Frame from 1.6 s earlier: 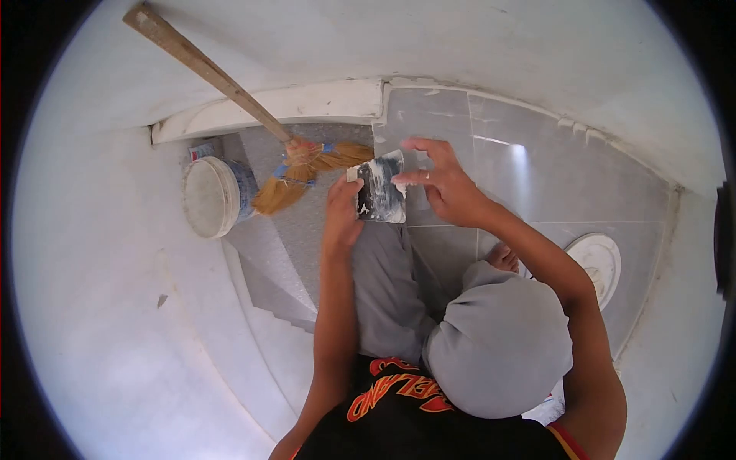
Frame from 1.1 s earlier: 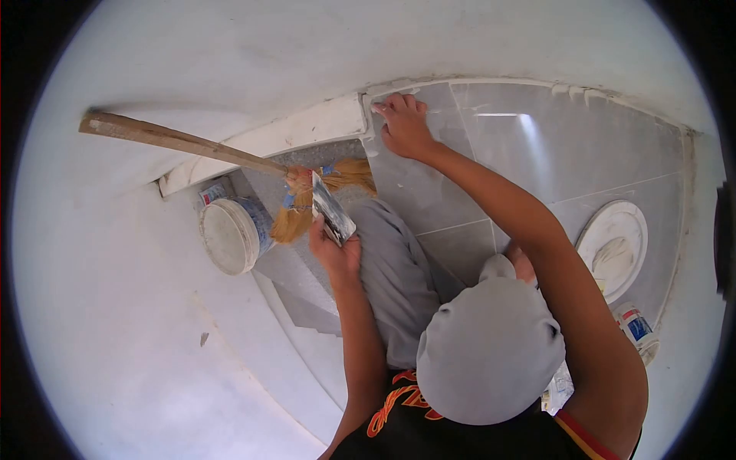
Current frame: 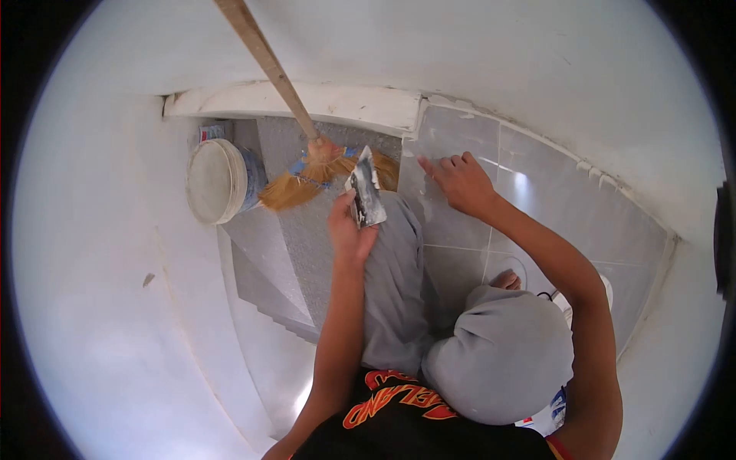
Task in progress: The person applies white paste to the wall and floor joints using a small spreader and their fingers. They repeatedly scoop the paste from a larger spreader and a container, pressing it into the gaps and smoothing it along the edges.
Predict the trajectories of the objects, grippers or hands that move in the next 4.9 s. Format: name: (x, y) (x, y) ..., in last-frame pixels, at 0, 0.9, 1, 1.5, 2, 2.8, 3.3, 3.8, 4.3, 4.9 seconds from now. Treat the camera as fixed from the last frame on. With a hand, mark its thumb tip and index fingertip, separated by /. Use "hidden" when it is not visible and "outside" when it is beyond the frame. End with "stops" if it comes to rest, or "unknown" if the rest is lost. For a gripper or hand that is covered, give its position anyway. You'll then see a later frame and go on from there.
dark paste-smeared spreader: (367, 189) (362, 185) (362, 185) (367, 184) (377, 192) (361, 185) (362, 185) (363, 183) (362, 183) (468, 232)
left hand: (350, 186)/(360, 178) (344, 183)/(357, 177) (345, 183)/(357, 177) (349, 183)/(362, 175) (363, 187)/(374, 179) (348, 186)/(357, 179) (350, 183)/(359, 181) (351, 181)/(359, 175) (348, 184)/(359, 175) (447, 215)/(457, 209)
right hand: (449, 179)/(421, 155) (431, 137)/(403, 128) (436, 137)/(406, 130) (463, 145)/(432, 123) (446, 200)/(421, 173) (447, 155)/(435, 134) (470, 152)/(457, 136) (490, 156)/(472, 125) (519, 136)/(486, 112) (502, 277)/(495, 225)

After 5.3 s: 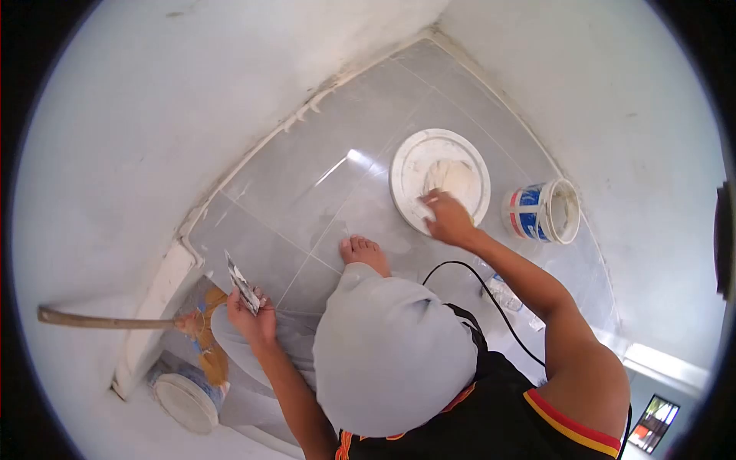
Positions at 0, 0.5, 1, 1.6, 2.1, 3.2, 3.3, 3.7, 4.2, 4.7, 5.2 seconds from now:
dark paste-smeared spreader: (243, 285) (351, 207) (398, 203) (397, 203) (380, 200) (206, 265) (203, 272) (200, 262) (272, 225) (249, 222) (254, 241)
small yellow spreader: hidden (454, 222) (447, 188) (441, 183) (424, 184) (318, 115) (316, 109) (307, 100) (305, 188) (313, 208) (338, 104)
left hand: (234, 288)/(238, 281) (330, 207)/(339, 200) (382, 203)/(390, 198) (382, 205)/(390, 195) (360, 201)/(366, 195) (196, 274)/(196, 265) (195, 281)/(194, 273) (190, 272)/(190, 264) (250, 235)/(255, 225) (241, 245)/(235, 232) (247, 249)/(245, 237)
right hand: (426, 218)/(421, 200) (461, 225)/(470, 223) (458, 197)/(452, 187) (457, 198)/(450, 194) (434, 193)/(420, 180) (324, 110)/(321, 110) (323, 100)/(322, 101) (312, 89)/(312, 89) (314, 194)/(300, 176) (326, 202)/(316, 193) (347, 96)/(343, 98)

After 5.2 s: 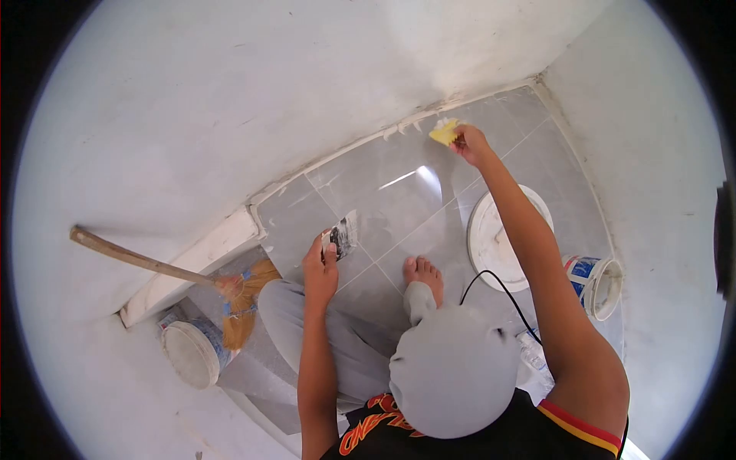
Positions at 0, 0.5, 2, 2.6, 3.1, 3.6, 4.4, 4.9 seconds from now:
dark paste-smeared spreader: (340, 237) (334, 227) (307, 238) (429, 227) (475, 249) (473, 246) (438, 190) (408, 227)
small yellow spreader: (445, 131) (435, 107) (333, 195) (512, 226) (510, 246) (521, 255) (485, 214) (457, 216)
left hand: (331, 243)/(331, 230) (325, 230)/(325, 222) (292, 240)/(296, 235) (414, 223)/(423, 219) (464, 250)/(466, 242) (459, 241)/(463, 237) (426, 206)/(423, 191) (393, 222)/(397, 213)
right hand: (455, 127)/(451, 127) (444, 94)/(441, 96) (343, 202)/(339, 192) (522, 237)/(518, 226) (519, 255)/(519, 253) (526, 264)/(521, 259) (497, 217)/(490, 204) (462, 223)/(454, 205)

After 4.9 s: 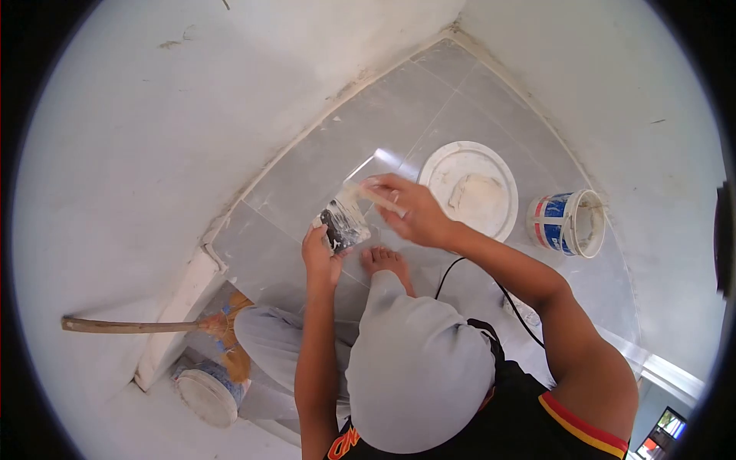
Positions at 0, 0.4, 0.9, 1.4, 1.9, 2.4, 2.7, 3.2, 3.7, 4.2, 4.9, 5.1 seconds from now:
dark paste-smeared spreader: (342, 223) (319, 216) (320, 208) (252, 262) (250, 259) (245, 259) (244, 257) (243, 259) (256, 260) (262, 244) (245, 263) (243, 263)
small yellow spreader: (377, 199) (375, 192) (352, 200) (384, 96) (382, 70) (391, 72) (357, 92) (275, 162) (281, 242) (289, 235) (302, 137) (296, 132)
left hand: (324, 223)/(327, 212) (299, 215)/(306, 202) (301, 206)/(307, 198) (240, 264)/(242, 258) (239, 265)/(241, 255) (232, 263)/(234, 257) (232, 262)/(235, 256) (230, 266)/(232, 258) (244, 266)/(247, 258) (255, 270)/(249, 256) (237, 270)/(234, 258) (234, 270)/(230, 258)
right hand: (386, 204)/(370, 188) (404, 195)/(374, 185) (382, 192)/(353, 192) (391, 86)/(390, 88) (386, 61)/(386, 63) (388, 75)/(393, 78) (357, 101)/(359, 100) (279, 172)/(279, 163) (302, 241)/(281, 238) (291, 227)/(282, 222) (305, 128)/(305, 129) (296, 117)/(296, 118)

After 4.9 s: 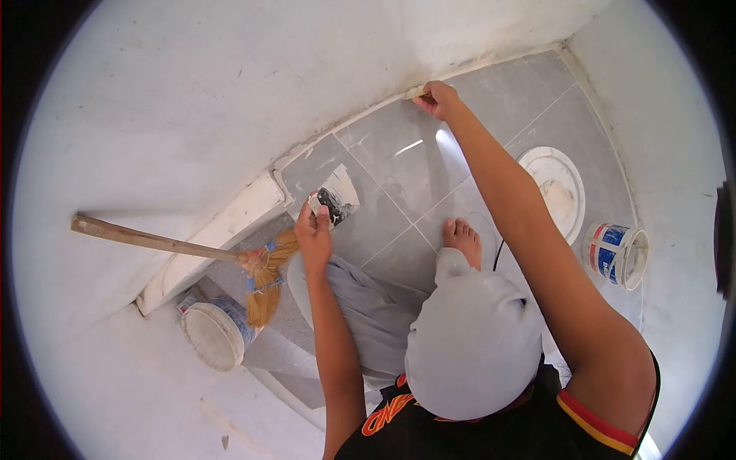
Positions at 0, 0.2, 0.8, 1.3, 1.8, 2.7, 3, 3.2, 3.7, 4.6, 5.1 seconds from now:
dark paste-smeared spreader: (333, 198) (329, 197) (320, 197) (309, 201) (346, 204) (304, 230) (306, 226) (308, 226) (339, 221) (307, 225) (302, 221)
small yellow spreader: (415, 92) (410, 85) (429, 86) (354, 131) (376, 203) (458, 71) (399, 98) (348, 137) (364, 220) (376, 142) (352, 115)
left hand: (324, 203)/(320, 189) (318, 202)/(313, 189) (306, 205)/(304, 195) (290, 207)/(287, 196) (330, 209)/(336, 203) (296, 232)/(298, 219) (296, 232)/(299, 220) (297, 232)/(298, 222) (328, 227)/(331, 221) (296, 235)/(292, 226) (286, 233)/(282, 224)
right hand: (422, 84)/(419, 84) (417, 70)/(414, 71) (424, 94)/(428, 93) (360, 139)/(362, 134) (403, 204)/(374, 198) (451, 83)/(455, 81) (395, 110)/(399, 103) (360, 143)/(359, 136) (393, 218)/(359, 215) (380, 136)/(375, 135) (360, 103)/(357, 103)

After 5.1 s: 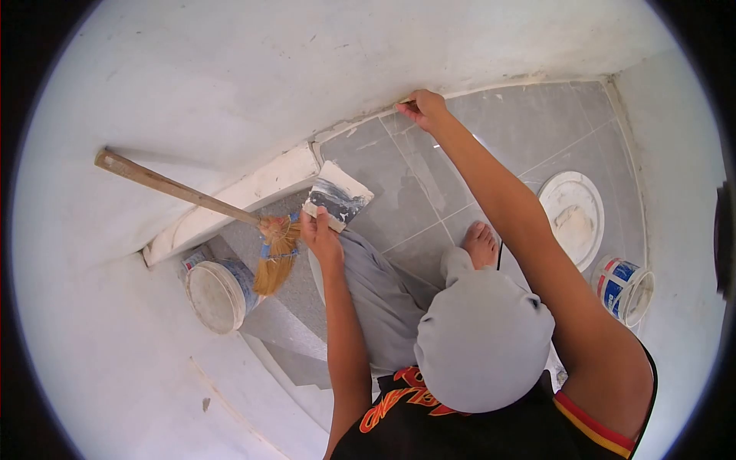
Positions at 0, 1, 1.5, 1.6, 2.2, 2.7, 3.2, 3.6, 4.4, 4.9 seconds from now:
dark paste-smeared spreader: (338, 197) (333, 201) (326, 209) (323, 210) (361, 202) (368, 203) (326, 220) (313, 223) (312, 233) (300, 236)
small yellow spreader: (403, 103) (471, 91) (362, 136) (350, 147) (446, 191) (413, 191) (388, 149) (357, 121) (345, 162) (340, 166)
left hand: (320, 205)/(317, 196) (316, 209)/(310, 197) (310, 213)/(308, 200) (306, 216)/(306, 203) (344, 211)/(350, 197) (361, 225)/(349, 210) (318, 232)/(315, 224) (301, 236)/(297, 228) (293, 245)/(293, 233) (282, 239)/(285, 230)
right hand: (413, 94)/(409, 93) (462, 100)/(468, 101) (372, 142)/(375, 135) (362, 154)/(362, 146) (461, 202)/(441, 188) (431, 188)/(416, 178) (393, 143)/(389, 141) (363, 113)/(362, 113) (360, 163)/(354, 156) (351, 166)/(347, 163)

